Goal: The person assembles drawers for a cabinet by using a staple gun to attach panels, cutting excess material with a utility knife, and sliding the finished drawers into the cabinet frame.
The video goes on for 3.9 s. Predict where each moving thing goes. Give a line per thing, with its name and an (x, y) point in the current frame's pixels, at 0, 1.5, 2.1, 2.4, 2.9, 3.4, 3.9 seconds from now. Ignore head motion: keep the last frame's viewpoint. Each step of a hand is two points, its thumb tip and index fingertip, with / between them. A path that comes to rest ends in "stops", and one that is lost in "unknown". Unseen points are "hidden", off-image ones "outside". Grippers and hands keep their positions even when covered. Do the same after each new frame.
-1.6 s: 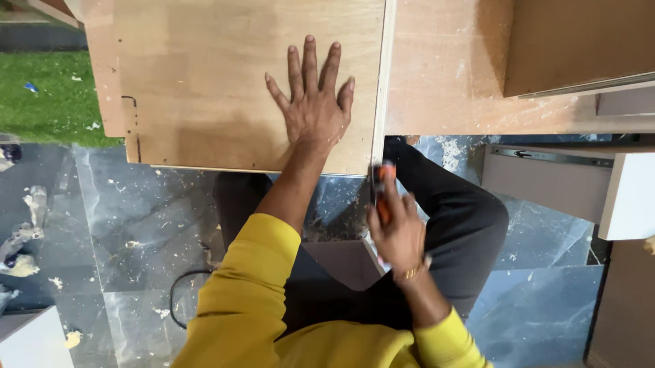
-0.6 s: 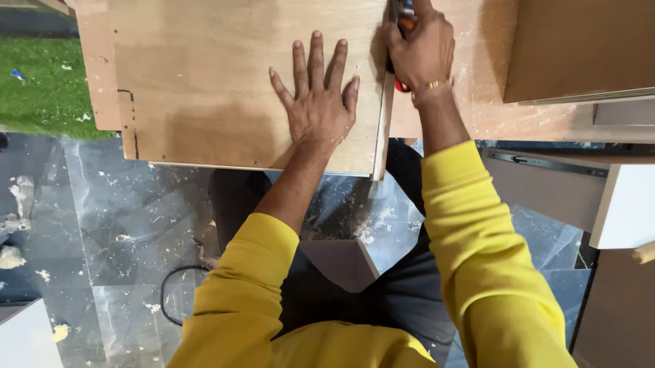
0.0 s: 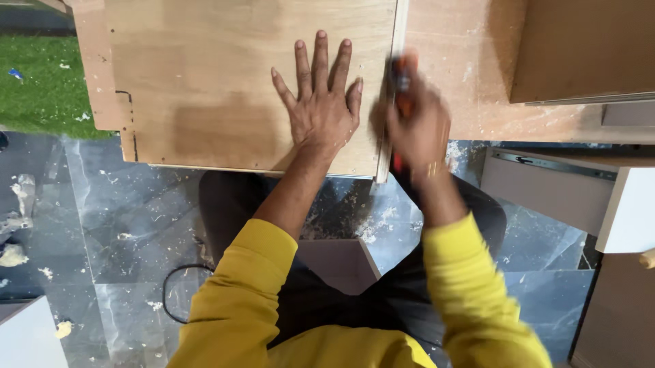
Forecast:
orange and black hand plane: (402, 102) (408, 68) (406, 107) (405, 116) (406, 53) (398, 161) (398, 202)
right hand: (389, 103)/(412, 56) (393, 73)/(417, 20) (394, 110)/(417, 66) (392, 121)/(419, 75) (394, 59)/(419, 6) (386, 159)/(409, 118) (386, 201)/(409, 163)

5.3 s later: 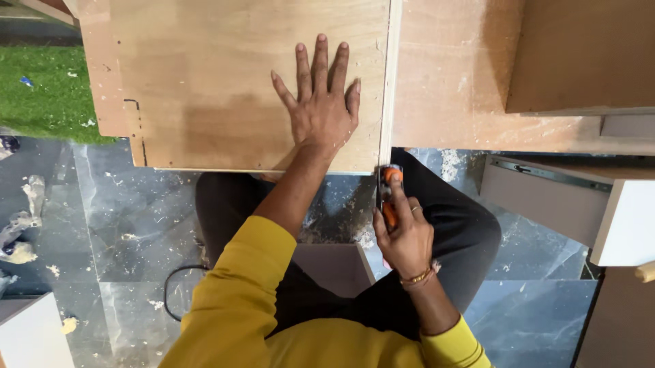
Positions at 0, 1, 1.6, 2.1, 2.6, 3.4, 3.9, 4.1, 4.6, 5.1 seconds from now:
orange and black hand plane: (389, 208) (403, 45) (401, 53) (394, 217) (411, 24) (408, 24) (415, 73) (409, 66) (403, 77) (399, 125)
right hand: (378, 205)/(400, 167) (389, 47)/outside (388, 55)/(408, 8) (383, 213)/(403, 176) (394, 23)/(410, 1) (392, 28)/outside (395, 73)/(423, 33) (400, 68)/(416, 22) (389, 81)/(412, 31) (385, 125)/(408, 81)

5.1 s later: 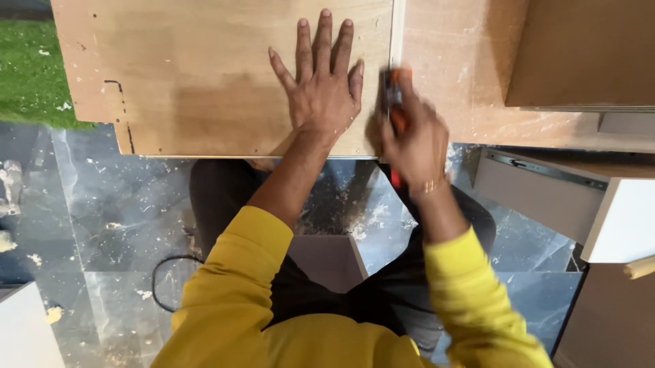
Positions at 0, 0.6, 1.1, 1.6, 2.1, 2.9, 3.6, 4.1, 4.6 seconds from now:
orange and black hand plane: (396, 117) (402, 84) (404, 126) (399, 182) (398, 188) (401, 167) (409, 156) (413, 136) outside
left hand: (359, 67)/(348, 24) (360, 66)/(349, 21) (361, 60)/(350, 17) (362, 62)/(351, 18) (362, 57)/(351, 13) (364, 70)/(355, 25) (370, 78)/(360, 36) (376, 81)/(366, 41) (379, 81)/(370, 40)
right hand: (382, 117)/(406, 71) (389, 85)/(415, 31) (391, 127)/(417, 84) (387, 177)/(411, 136) (385, 186)/(410, 149) (391, 162)/(415, 122) (397, 152)/(419, 111) (401, 132)/(425, 90) outside

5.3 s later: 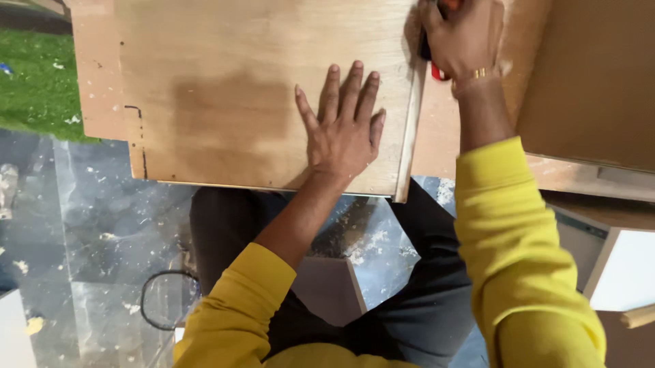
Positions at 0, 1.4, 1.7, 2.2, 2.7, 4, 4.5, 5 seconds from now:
orange and black hand plane: (438, 26) (429, 258) (428, 251) (418, 252) (400, 225) (411, 95) (379, 202) (372, 248)
left hand: (384, 117)/(376, 77) (387, 202)/(405, 174) (384, 215)/(388, 188) (369, 221)/(375, 201) (387, 149)/(385, 107) (351, 135)/(367, 96) (345, 136)/(365, 95) (345, 136)/(368, 94)
right hand: (428, 16)/(443, 3) (441, 262)/(446, 228) (438, 257)/(448, 220) (422, 259)/(438, 220) (390, 221)/(422, 191) (396, 99)/(412, 72) (369, 202)/(392, 170) (364, 232)/(384, 201)

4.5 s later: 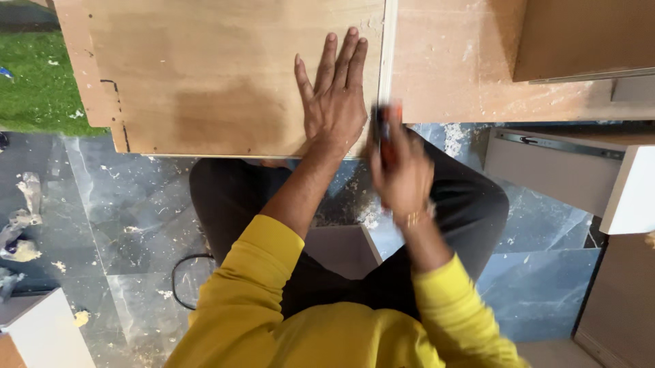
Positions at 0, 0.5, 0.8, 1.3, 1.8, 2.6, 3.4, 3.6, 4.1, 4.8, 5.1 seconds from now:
orange and black hand plane: (387, 148) (386, 193) (407, 44) (402, 72) (390, 146) (405, 45) (399, 116) (399, 193) outside outside (417, 132)
left hand: (346, 88)/(362, 43) (346, 90)/(364, 42) (351, 86)/(369, 40) (350, 87)/(367, 38) (350, 86)/(365, 42) (354, 83)/(368, 40) (354, 88)/(373, 40) (358, 95)/(377, 48) (366, 99)/(380, 60) (370, 104)/(385, 65) (374, 103)/(386, 64)
right hand: (378, 151)/(397, 113) (376, 181)/(392, 145) (392, 55)/(412, 13) (389, 78)/(409, 39) (381, 148)/(400, 111) (392, 49)/outside (392, 106)/(414, 69) (389, 181)/(409, 143) (406, 0)/outside outside (403, 118)/(425, 74)

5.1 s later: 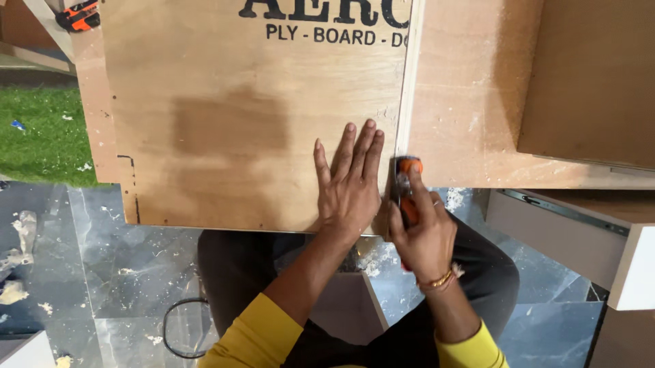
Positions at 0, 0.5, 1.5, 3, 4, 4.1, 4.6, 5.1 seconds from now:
orange and black hand plane: (407, 204) (414, 80) (390, 257) (411, 263) (380, 231) (376, 253) (390, 66) (385, 205)
left hand: (365, 168)/(377, 132) (360, 162)/(375, 126) (347, 158)/(368, 118) (381, 194)/(370, 131) (350, 127)/(353, 94) stops
right hand: (394, 188)/(415, 149) (401, 84)/(417, 55) (379, 251)/(400, 220) (415, 265)/(424, 233) (366, 232)/(384, 200) (366, 247)/(384, 215) (378, 68)/(395, 33) (375, 202)/(392, 169)

